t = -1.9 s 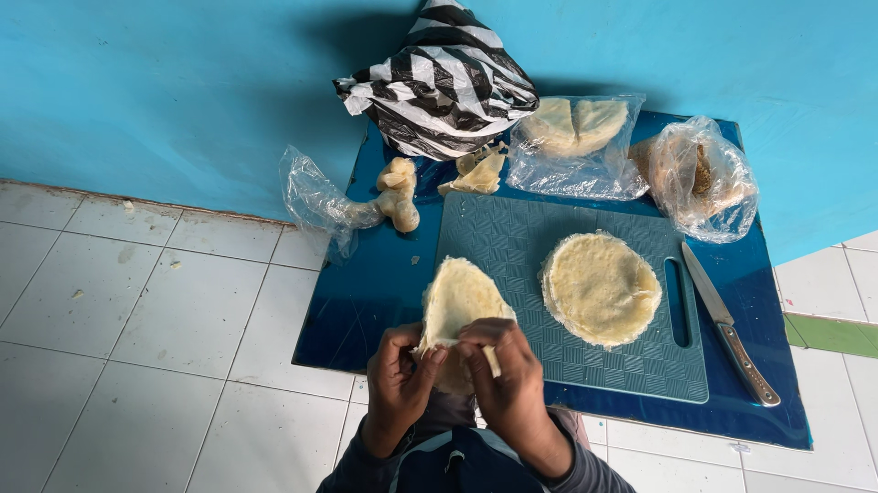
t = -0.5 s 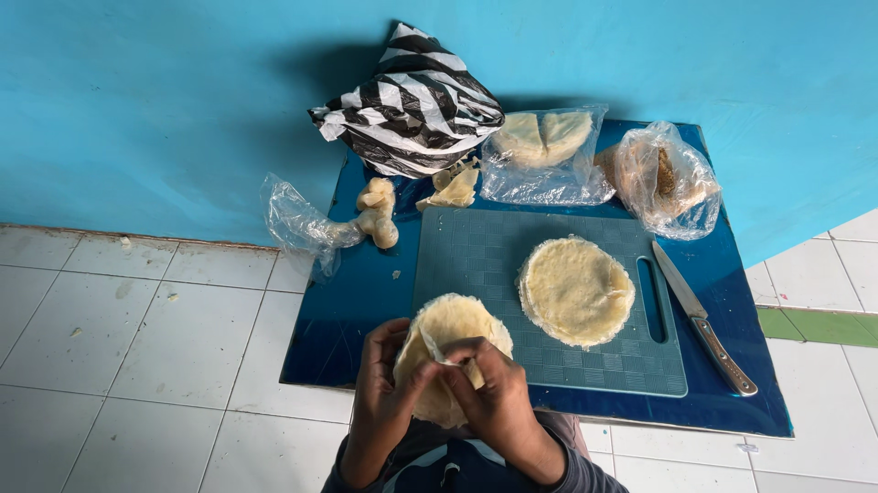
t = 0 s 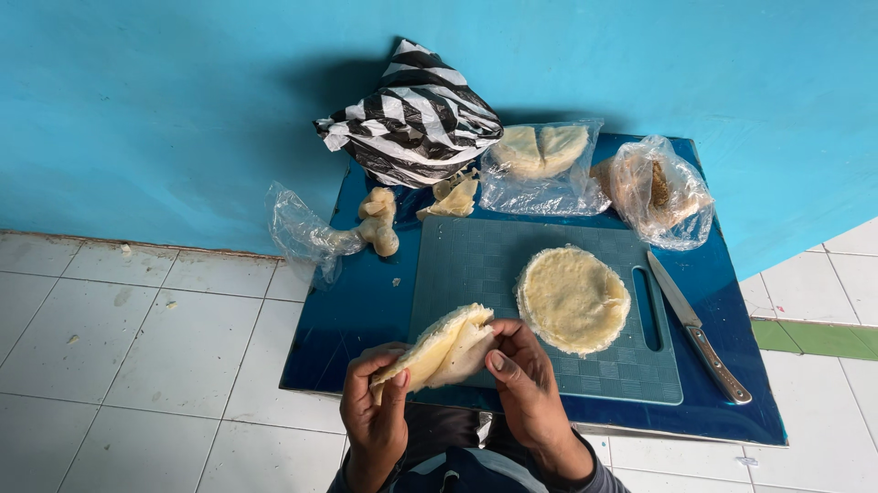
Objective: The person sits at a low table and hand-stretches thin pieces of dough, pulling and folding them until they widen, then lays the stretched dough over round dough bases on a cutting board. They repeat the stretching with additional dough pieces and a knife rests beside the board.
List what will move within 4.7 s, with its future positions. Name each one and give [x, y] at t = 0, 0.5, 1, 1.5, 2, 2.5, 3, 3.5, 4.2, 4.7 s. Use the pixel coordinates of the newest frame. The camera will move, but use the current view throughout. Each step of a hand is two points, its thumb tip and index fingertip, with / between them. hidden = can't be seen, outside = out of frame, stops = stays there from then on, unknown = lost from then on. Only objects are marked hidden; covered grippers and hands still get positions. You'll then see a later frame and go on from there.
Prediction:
stack of round dough wrappers: [436, 349] [445, 353] [407, 346] [411, 335] [388, 327] [413, 337] [421, 333] [439, 324] [459, 330] [457, 338]
thin round dough sheet: hidden hidden [495, 356] [527, 362] [634, 397] [574, 266] [564, 284] stops
left hand: [400, 373]/[395, 356] [421, 377]/[416, 360] [352, 340]/[375, 318] [354, 350]/[366, 322] [335, 348]/[342, 319] [357, 348]/[373, 325] [367, 347]/[396, 321] [407, 364]/[425, 342] [455, 400]/[448, 364] [444, 393]/[443, 360]
right hand: [494, 353]/[493, 332] [464, 359]/[466, 345] [547, 343]/[532, 351] [597, 364]/[579, 353] [685, 373]/[670, 360] [582, 300]/[567, 274] [542, 342]/[548, 312] [431, 408]/[440, 367] [470, 404]/[463, 396] [480, 384]/[470, 386]

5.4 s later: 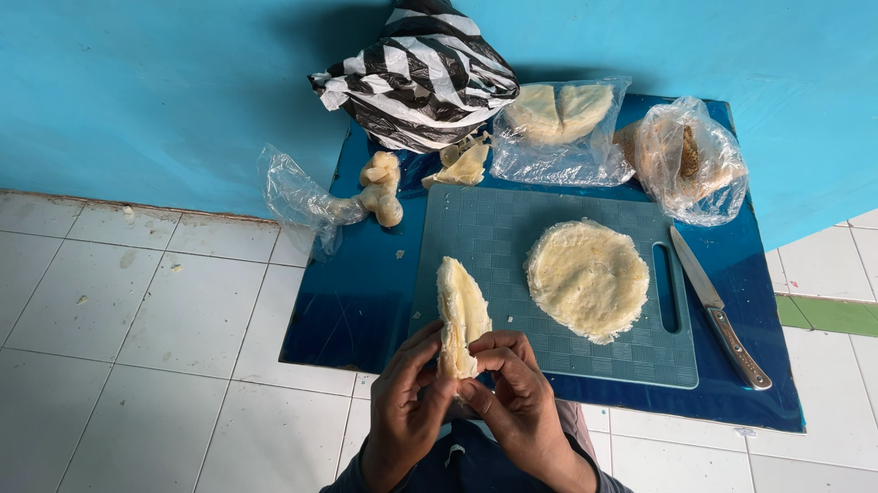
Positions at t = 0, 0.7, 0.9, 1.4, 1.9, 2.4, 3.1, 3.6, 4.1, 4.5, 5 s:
stack of round dough wrappers: [461, 318] [456, 326] [437, 330] [436, 313] [429, 304] stops
thin stack of round dough wrappers: hidden hidden [491, 313] [542, 304] [562, 299] [458, 320] [461, 314] [461, 312] [456, 316] [455, 316] [464, 327]
left hand: [452, 375]/[442, 330] [438, 361]/[438, 335] [407, 335]/[412, 318] [390, 312]/[395, 290] [396, 333]/[411, 303] [416, 362]/[428, 329] [452, 363]/[454, 327] [461, 366]/[457, 339] [454, 369]/[455, 345] [462, 369]/[453, 353] [464, 380]/[452, 367]
right hand: [464, 387]/[467, 369] [480, 363]/[485, 348] [522, 315]/[516, 311] [602, 297]/[598, 291] [558, 356]/[576, 336] [459, 396]/[473, 356] [470, 380]/[475, 344] [468, 382]/[474, 352] [479, 371]/[472, 370] [485, 363]/[475, 364] [475, 361]/[479, 342]

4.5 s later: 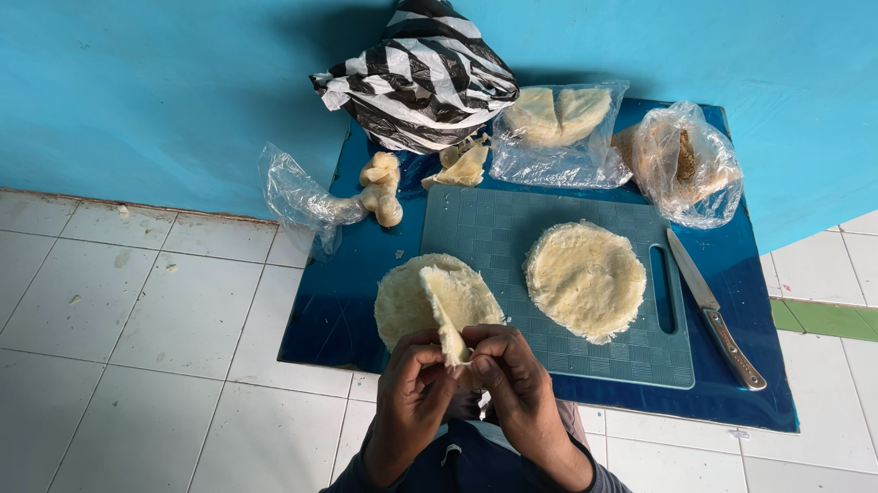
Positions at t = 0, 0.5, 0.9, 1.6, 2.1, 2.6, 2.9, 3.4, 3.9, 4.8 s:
thin stack of round dough wrappers: [453, 316] [462, 327] [457, 323] [469, 342] [437, 368] [396, 344] [382, 352] [393, 352] [461, 330] [456, 335]
thin round dough sheet: hidden hidden hidden hidden [512, 368] [582, 352] [731, 284] [590, 270] [587, 280] [587, 280]
left hand: [459, 368]/[451, 352] [462, 380]/[449, 367] [449, 364]/[437, 341] [463, 369]/[453, 350] [388, 345]/[404, 342] [338, 330]/[356, 329] [342, 327]/[359, 326] [362, 332]/[378, 330] [439, 343]/[450, 335] [441, 362]/[451, 358]
right hand: [482, 362]/[473, 363] [473, 361]/[477, 341] [458, 370]/[463, 359] [471, 356]/[474, 352] [557, 332]/[549, 337] [658, 329]/[636, 321] [747, 259]/[732, 269] [554, 301]/[552, 282] [477, 384]/[486, 343] [462, 401]/[473, 365]

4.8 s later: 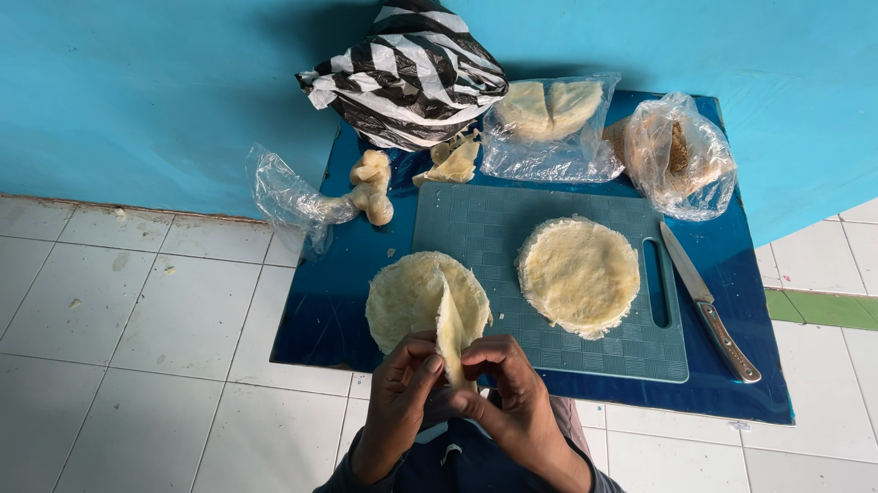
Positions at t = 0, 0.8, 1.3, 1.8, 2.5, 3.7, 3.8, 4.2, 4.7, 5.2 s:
thin stack of round dough wrappers: [449, 333] [455, 326] [459, 325] [459, 322] [460, 335] [462, 368] [461, 365] [448, 359] [453, 355] [463, 357]
thin round dough sheet: hidden hidden hidden hidden hidden hidden hidden [506, 357] [480, 368] [477, 375]
left hand: [434, 360]/[445, 356] [447, 373]/[443, 357] [458, 387]/[448, 362] [461, 388]/[450, 364] [445, 376]/[433, 365] [453, 370]/[451, 363] [437, 361]/[435, 355] [403, 359]/[406, 351] [463, 392]/[427, 336] [438, 367]/[429, 350]
right hand: [455, 399]/[466, 363] [465, 391]/[460, 372] [468, 386]/[462, 375] [469, 378]/[466, 372] [475, 375]/[480, 366] [468, 348]/[477, 337] [485, 333]/[489, 330] [537, 322]/[530, 323] [469, 376]/[475, 355] [469, 382]/[486, 368]

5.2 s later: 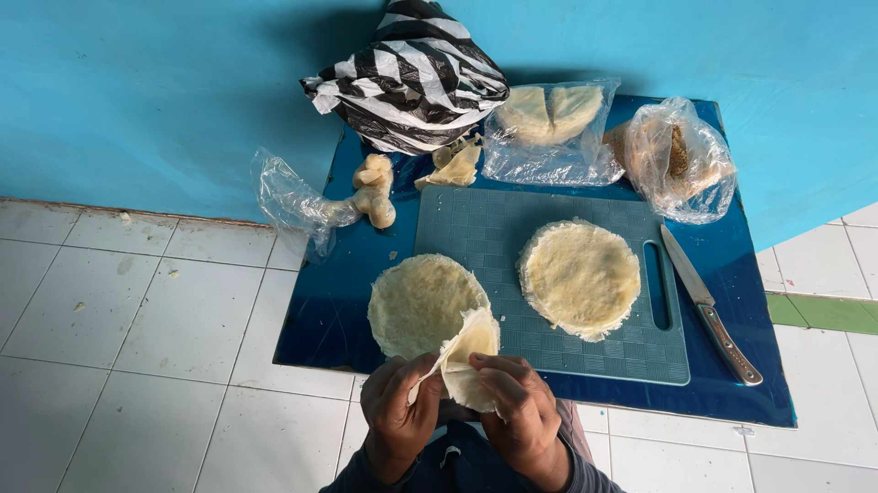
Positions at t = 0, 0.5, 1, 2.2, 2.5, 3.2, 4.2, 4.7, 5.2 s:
thin stack of round dough wrappers: [464, 359] [466, 370] [463, 358] [448, 375] [434, 390] [414, 403] [406, 366] [425, 370] [465, 389]
thin round dough sheet: [477, 377] [477, 390] [477, 379] [474, 391] [490, 393] [506, 401] [580, 265] [580, 276] [580, 276]
left hand: [439, 369]/[431, 352] [443, 377]/[435, 369] [444, 372]/[430, 365] [429, 367]/[409, 373] [431, 370]/[416, 359] [400, 382]/[395, 370] [368, 340]/[381, 329] [389, 364]/[394, 349] [428, 408]/[433, 367]
right hand: [470, 384]/[487, 370] [448, 390]/[475, 357] [476, 378]/[488, 360] [476, 386]/[479, 378] [515, 355]/[507, 356] [532, 377]/[529, 363] [571, 289]/[555, 260] [530, 346]/[541, 300] [498, 361]/[499, 326]

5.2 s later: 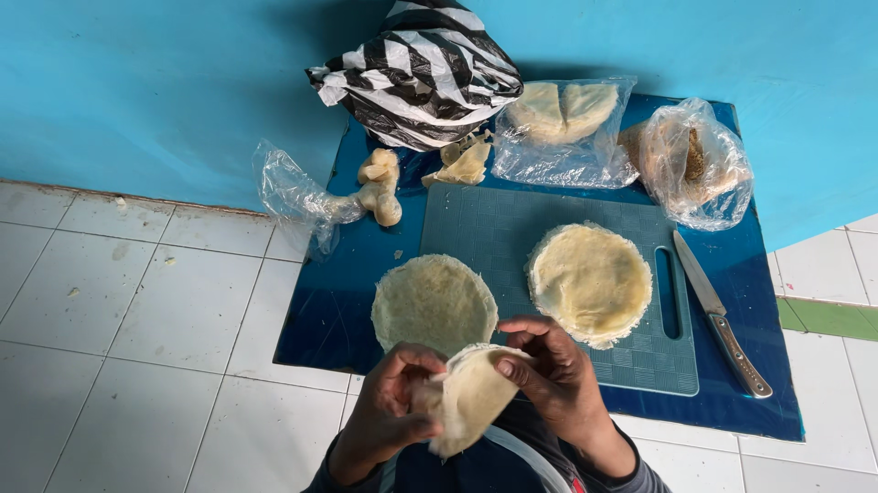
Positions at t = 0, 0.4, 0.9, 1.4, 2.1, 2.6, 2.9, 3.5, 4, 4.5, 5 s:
thin stack of round dough wrappers: [469, 393] [473, 379] [476, 363] [468, 378] [479, 381] [471, 377] [477, 399] [451, 353] [382, 343] [449, 343] [454, 358]
thin round dough sheet: hidden hidden hidden hidden hidden [497, 364] [508, 358] [529, 345] [640, 335] [590, 281] [590, 281]
left hand: [432, 413]/[436, 370] [438, 383]/[445, 359] [453, 371]/[456, 364] [435, 366]/[440, 363] [466, 402]/[454, 367] [447, 358]/[439, 349] [481, 385]/[468, 358] [409, 340]/[412, 335] [342, 326]/[331, 309] [396, 338]/[432, 322] [393, 334]/[435, 321]
right hand: [502, 365]/[505, 330] [492, 339]/[505, 325] [468, 380]/[484, 363] [488, 374]/[496, 352] [465, 398]/[468, 380] [510, 361]/[505, 342] [489, 370]/[485, 359] [581, 337]/[569, 332] [706, 327]/[694, 316] [462, 407]/[469, 392] [510, 394]/[514, 368]

